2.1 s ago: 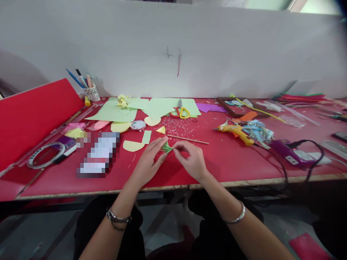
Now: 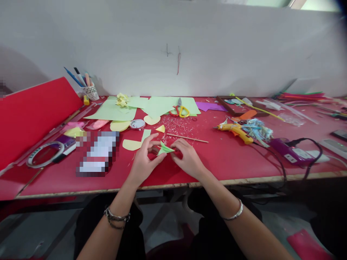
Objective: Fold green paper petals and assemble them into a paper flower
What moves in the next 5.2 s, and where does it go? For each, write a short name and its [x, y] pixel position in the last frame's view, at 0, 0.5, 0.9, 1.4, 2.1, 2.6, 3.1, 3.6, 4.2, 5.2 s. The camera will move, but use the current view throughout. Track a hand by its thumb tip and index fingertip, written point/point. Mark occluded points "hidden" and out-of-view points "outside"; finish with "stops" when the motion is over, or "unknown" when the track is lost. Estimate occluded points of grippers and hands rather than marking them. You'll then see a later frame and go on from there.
folded green paper petal: [165, 149] [164, 151] [165, 152] [167, 152] [164, 153] [167, 153] [168, 153] [168, 154] [163, 156] [163, 162]
folded green paper petal: [170, 145] [167, 151] [169, 153] [170, 153] [170, 151] [181, 150] [180, 151] [178, 151] [171, 159] [166, 157]
thin wooden stick: [188, 138] [188, 138] [188, 138] [188, 138] [188, 138] [188, 138] [188, 138] [188, 138] [188, 138] [171, 161]
left hand: [165, 153]/[157, 135] [165, 154]/[161, 136] [161, 150]/[164, 143] [167, 157]/[168, 144] [163, 158]/[168, 142] [165, 157]/[169, 144] [164, 157]/[166, 143] [165, 157]/[171, 145] [161, 160]/[159, 161] [160, 168]/[157, 170]
right hand: [173, 153]/[169, 152] [170, 152]/[169, 156] [171, 150]/[172, 155] [173, 148]/[173, 152] [176, 145]/[175, 150] [185, 145]/[183, 149] [187, 150]/[180, 147] [183, 151]/[179, 151] [177, 157]/[174, 156] [178, 164]/[175, 164]

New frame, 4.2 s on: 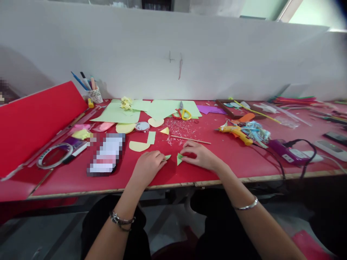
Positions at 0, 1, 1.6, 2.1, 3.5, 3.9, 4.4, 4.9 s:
folded green paper petal: [168, 157] [169, 163] [171, 165] [170, 166] stops
thin wooden stick: [191, 140] [177, 161] [177, 167] stops
left hand: [166, 160]/[164, 162] [166, 168]/[163, 170] [166, 169]/[166, 169] [168, 168]/[168, 170] [167, 170]/[166, 167] [168, 172]/[167, 167] [169, 169]/[167, 168] [167, 165]/[167, 168]
right hand: [182, 158]/[179, 157] [183, 164]/[180, 164] [176, 169]/[173, 171] [173, 170]/[171, 172] [172, 167]/[171, 171] [171, 166]/[171, 169] [172, 166]/[171, 169] [170, 168]/[170, 170]

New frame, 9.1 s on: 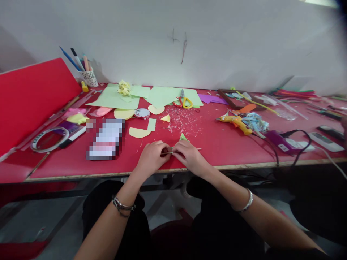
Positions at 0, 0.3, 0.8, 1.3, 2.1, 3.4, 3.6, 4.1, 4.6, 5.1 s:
folded green paper petal: [170, 150] [169, 151] [169, 151] hidden hidden [169, 145] [169, 145] [166, 142] [170, 140] [172, 142]
thin wooden stick: [179, 152] [180, 152] [179, 152] hidden hidden [174, 145] [174, 144] [193, 126] [199, 133] [199, 133]
left hand: [169, 154]/[169, 153] [168, 154]/[169, 153] [168, 154]/[168, 153] [169, 151]/[166, 153] [170, 149]/[167, 150] [169, 148]/[166, 145] [169, 146]/[165, 145] [162, 144]/[162, 138] [168, 145]/[166, 146] [174, 147]/[174, 148]
right hand: [173, 153]/[173, 156] [172, 154]/[170, 155] [172, 154]/[170, 155] [173, 151]/[171, 153] [174, 148]/[171, 149] [172, 143]/[170, 146] [172, 145]/[169, 146] [201, 127]/[197, 129] [176, 143]/[174, 134] [176, 145]/[174, 142]

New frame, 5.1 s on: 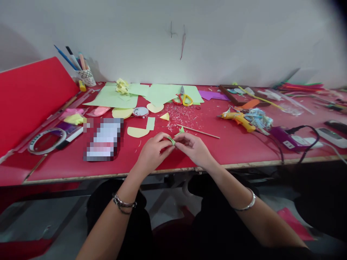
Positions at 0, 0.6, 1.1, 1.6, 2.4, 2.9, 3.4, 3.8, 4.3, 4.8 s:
folded green paper petal: [182, 130] [182, 130] [182, 130] [182, 130] [182, 130] [182, 130] [182, 130] [182, 130] [178, 137] [179, 142]
left hand: [173, 147]/[174, 147] [174, 148]/[173, 151] [180, 155]/[165, 157] [175, 152]/[172, 155] [166, 150]/[167, 152] [110, 123]/[113, 113] unknown
right hand: [175, 144]/[173, 141] [176, 144]/[176, 142] [175, 147]/[168, 142] [175, 150]/[173, 145] [171, 150]/[169, 140] [174, 142]/[170, 138] [178, 139]/[175, 137] [191, 134]/[187, 130] [184, 140]/[179, 135] [180, 141]/[175, 140]

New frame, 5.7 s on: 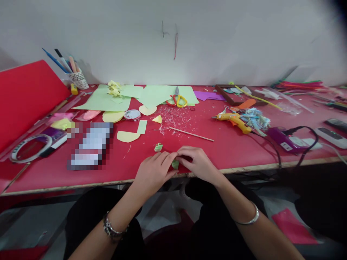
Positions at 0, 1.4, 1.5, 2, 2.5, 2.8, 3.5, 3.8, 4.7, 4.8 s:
folded green paper petal: [175, 164] [176, 159] [176, 159] [176, 160] [174, 172] [173, 164] [173, 159] [173, 158] [178, 153] [173, 151]
thin wooden stick: [191, 134] [191, 139] [192, 139] [191, 141] [191, 141] [191, 141] [191, 142] [193, 139] [189, 140] [190, 140]
left hand: [178, 169]/[175, 154] [175, 166]/[172, 165] [176, 166]/[173, 163] [175, 167]/[172, 163] [169, 178]/[168, 176] [166, 165]/[165, 166] [162, 161]/[167, 160] [161, 162]/[167, 160] [171, 157]/[168, 158] [170, 157]/[167, 160]
right hand: [177, 158]/[174, 162] [193, 140]/[188, 138] [194, 140]/[189, 140] [196, 143]/[190, 142] stops

